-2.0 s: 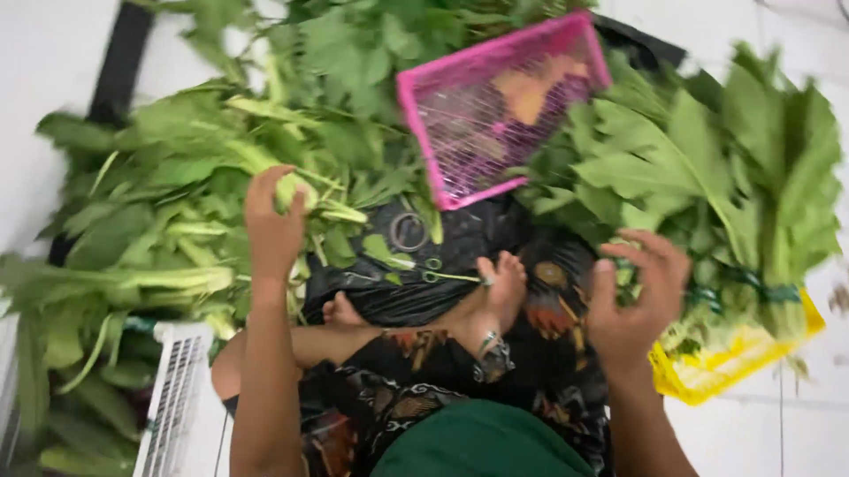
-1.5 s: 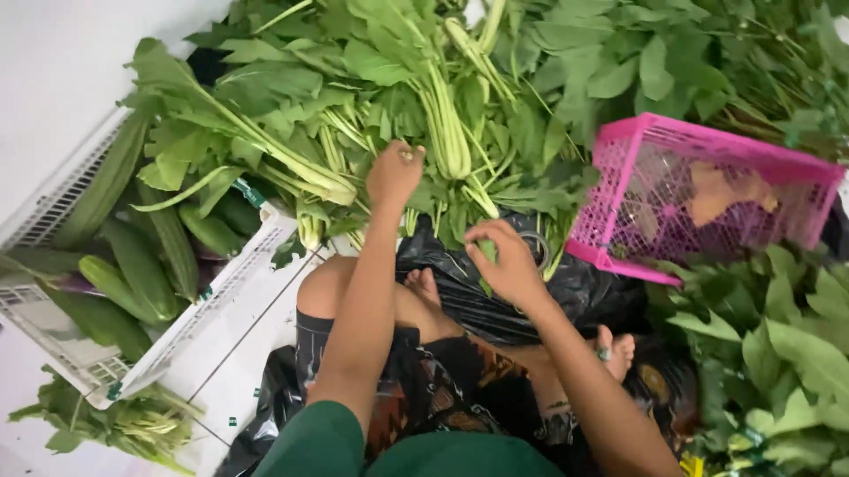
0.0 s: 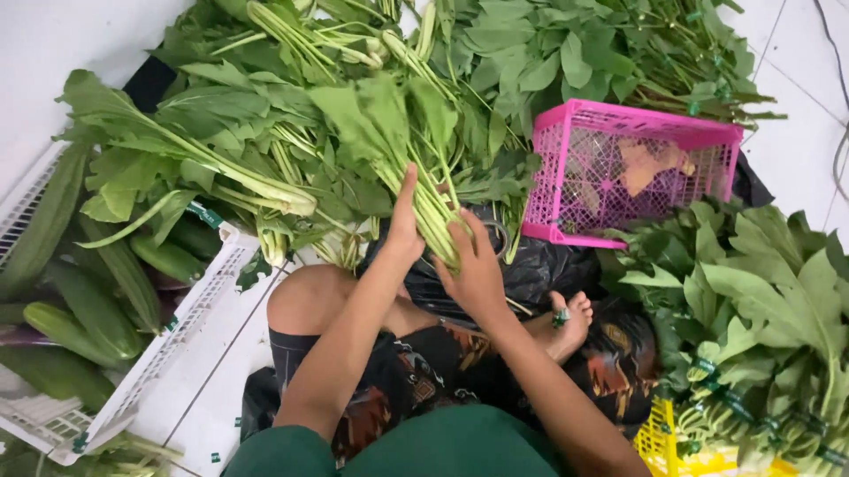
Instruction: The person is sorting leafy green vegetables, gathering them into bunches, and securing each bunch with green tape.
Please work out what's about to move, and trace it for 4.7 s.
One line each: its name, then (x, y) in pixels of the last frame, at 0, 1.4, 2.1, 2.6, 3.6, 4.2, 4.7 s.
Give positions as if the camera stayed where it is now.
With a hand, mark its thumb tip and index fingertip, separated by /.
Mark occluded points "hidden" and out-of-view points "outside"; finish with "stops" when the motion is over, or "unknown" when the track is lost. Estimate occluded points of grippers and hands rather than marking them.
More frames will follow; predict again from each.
bunch of pale-stemmed mustard greens: (402, 166) (402, 184) (387, 159) (355, 179) stops
left hand: (407, 167)/(429, 181) (459, 233)/(449, 220) (483, 232)/(456, 204) outside outside outside outside
right hand: (437, 255)/(449, 221) (470, 271)/(465, 256) (532, 313)/(523, 300) outside outside outside outside

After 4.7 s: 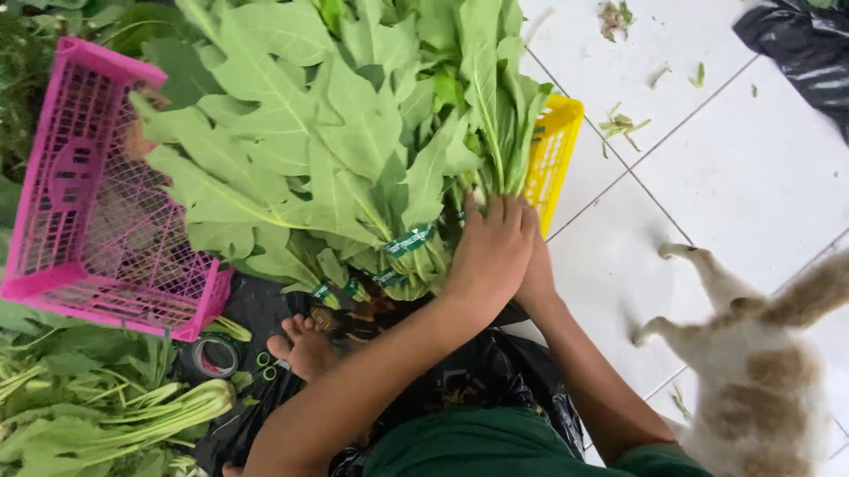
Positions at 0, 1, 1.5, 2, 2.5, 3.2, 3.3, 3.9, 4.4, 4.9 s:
bunch of pale-stemmed mustard greens: (119, 431) (119, 431) (119, 431) (99, 388) (88, 399) (67, 409) (67, 412) (52, 379) (18, 419) outside
roll of green tape: (215, 356) (215, 356) (215, 356) (215, 356) (215, 356) (215, 356) (215, 356) (189, 338) (177, 336) (180, 352)
taped bunch of mustard greens: (501, 139) (450, 184) (423, 228) stops
left hand: (519, 219)/(517, 210) (312, 349)/(339, 305) (110, 424)/(127, 417) (166, 389)/(174, 391) (90, 417)/(136, 405) (133, 394)/(138, 395) (126, 394)/(126, 395) (127, 383)/(125, 383) (78, 436)/(55, 453) (138, 383)/(154, 362)
right hand: (495, 245)/(502, 210) (422, 273)/(439, 257) (127, 397)/(120, 400) (161, 420)/(141, 391) (158, 424)/(151, 391) (152, 436)/(121, 420) (146, 432)/(120, 411) (179, 376)/(174, 364) (168, 373)/(162, 362) (151, 385)/(157, 380)

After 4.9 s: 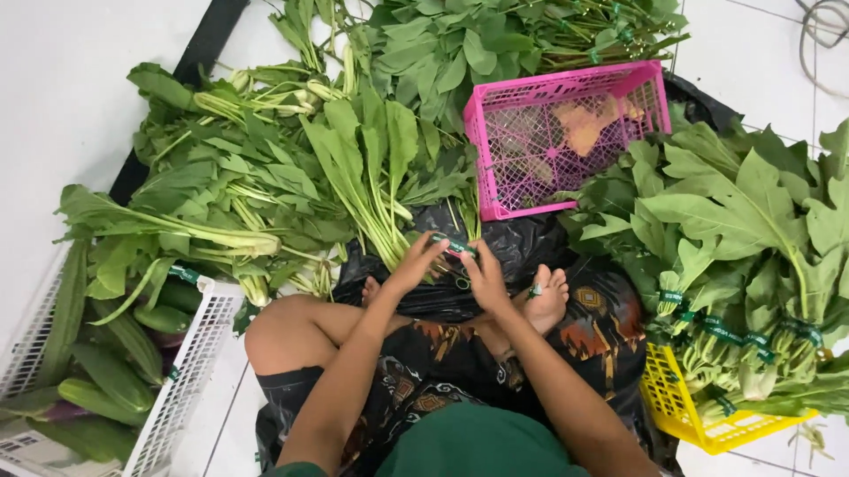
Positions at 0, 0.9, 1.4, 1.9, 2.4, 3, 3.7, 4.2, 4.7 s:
roll of green tape: (452, 246) (455, 242) (461, 244) (446, 222) (449, 233) (466, 243) stops
left hand: (449, 241)/(441, 235) (456, 258)/(433, 238) (447, 254)/(434, 249) (443, 250)/(428, 235) (447, 258)/(446, 235) (453, 250)/(455, 239) (448, 243)/(448, 244) (447, 240)/(452, 237) (450, 247)/(453, 237)
right hand: (465, 254)/(464, 254) (460, 249)/(479, 227) (462, 242)/(480, 230) (446, 275)/(451, 266) (462, 266)/(467, 258) (465, 245)/(488, 229) (496, 233)/(465, 245) (481, 236)/(461, 245) (472, 243)/(469, 235)

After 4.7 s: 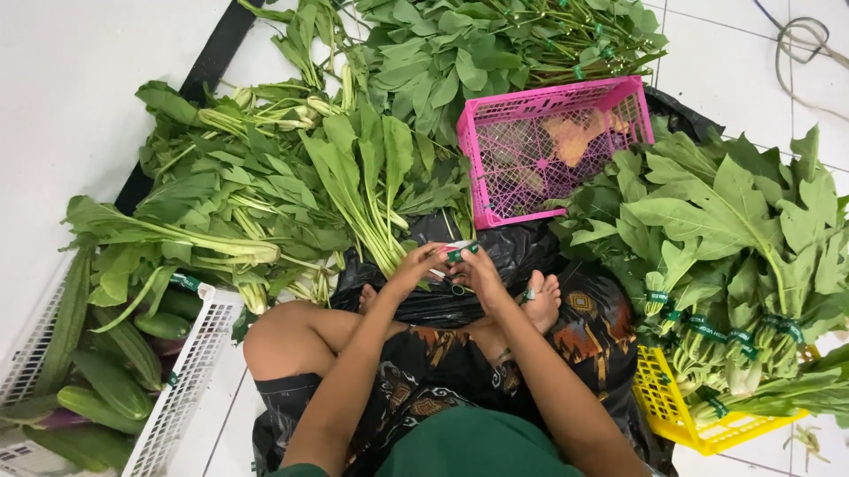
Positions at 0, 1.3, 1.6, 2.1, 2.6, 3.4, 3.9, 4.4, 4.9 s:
roll of green tape: (460, 253) (437, 252) (441, 257) (441, 274) (443, 275) (443, 274) (444, 272) (444, 253) (436, 249)
left hand: (444, 255)/(447, 246) (446, 245)/(429, 247) (438, 242)/(433, 251) (433, 247)/(435, 284) (435, 249)/(434, 285) (437, 249)/(441, 284) (435, 246)/(442, 287) (442, 243)/(430, 250) (448, 260)/(421, 243)
right hand: (465, 251)/(463, 243) (455, 248)/(452, 251) (453, 255)/(447, 263) (444, 264)/(445, 260) (436, 272)/(447, 262) (439, 266)/(455, 282) (442, 265)/(455, 262) (451, 255)/(457, 247) (462, 252)/(462, 252)

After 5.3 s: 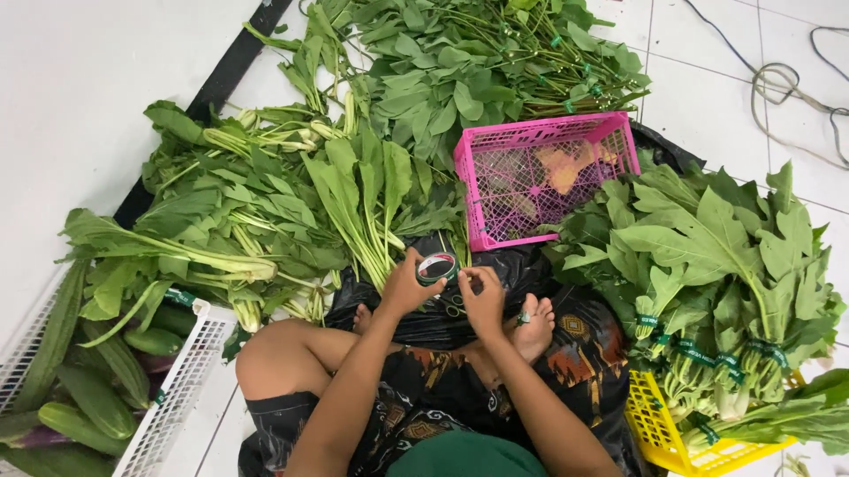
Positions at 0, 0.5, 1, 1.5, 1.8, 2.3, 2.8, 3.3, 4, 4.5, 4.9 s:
bunch of pale-stemmed mustard greens: (365, 219) (365, 219) (365, 219) (365, 219) (365, 219) (365, 219) (371, 217) (367, 216) (370, 211) (401, 199) (427, 219)
roll of green tape: (436, 269) (440, 272) (436, 277) (437, 275) (435, 277) (429, 281) (450, 277) (445, 285) (445, 283) (456, 289) (455, 287)
left hand: (446, 282)/(424, 264) (447, 278)/(440, 264) (445, 276)/(442, 272) (445, 277)/(433, 269) (447, 285)/(430, 269) (433, 276)/(431, 272) (394, 262)/(382, 277) (393, 267)/(360, 267) (397, 252)/(381, 257) (415, 262)/(413, 247) (439, 268)/(422, 263)

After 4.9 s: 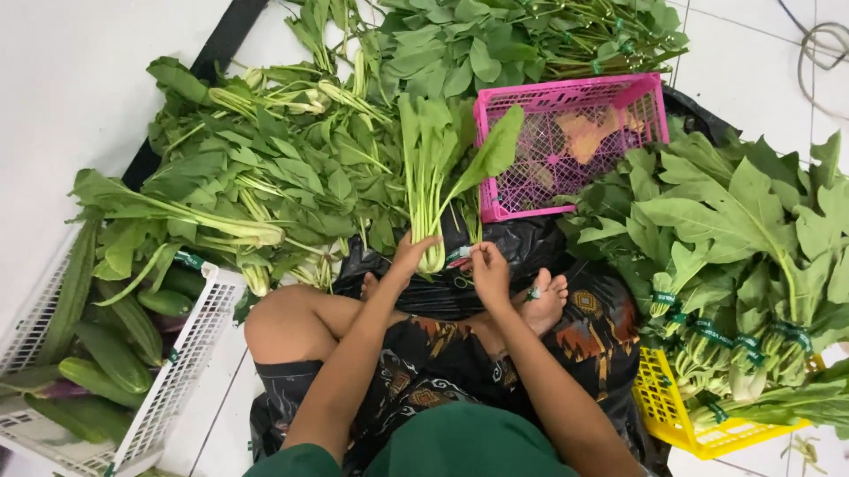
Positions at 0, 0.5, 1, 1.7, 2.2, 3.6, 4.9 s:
bunch of pale-stemmed mustard greens: (430, 186) (427, 186) (429, 185) (428, 185) (424, 184) (421, 188) (408, 189)
roll of green tape: (459, 257) (462, 251) (457, 206) (450, 203) (460, 258) (454, 245) (467, 247)
left hand: (443, 238)/(426, 232) (433, 221)/(427, 228) (448, 237)/(432, 230) (443, 231)/(433, 234) (430, 223)/(426, 222) (436, 226)/(426, 224) (405, 213)/(408, 223)
right hand: (475, 253)/(471, 253) (480, 242)/(474, 246) (473, 203)/(470, 203) (460, 197)/(458, 198) (463, 245)/(462, 253) (458, 228)/(455, 230) (484, 247)/(490, 239)

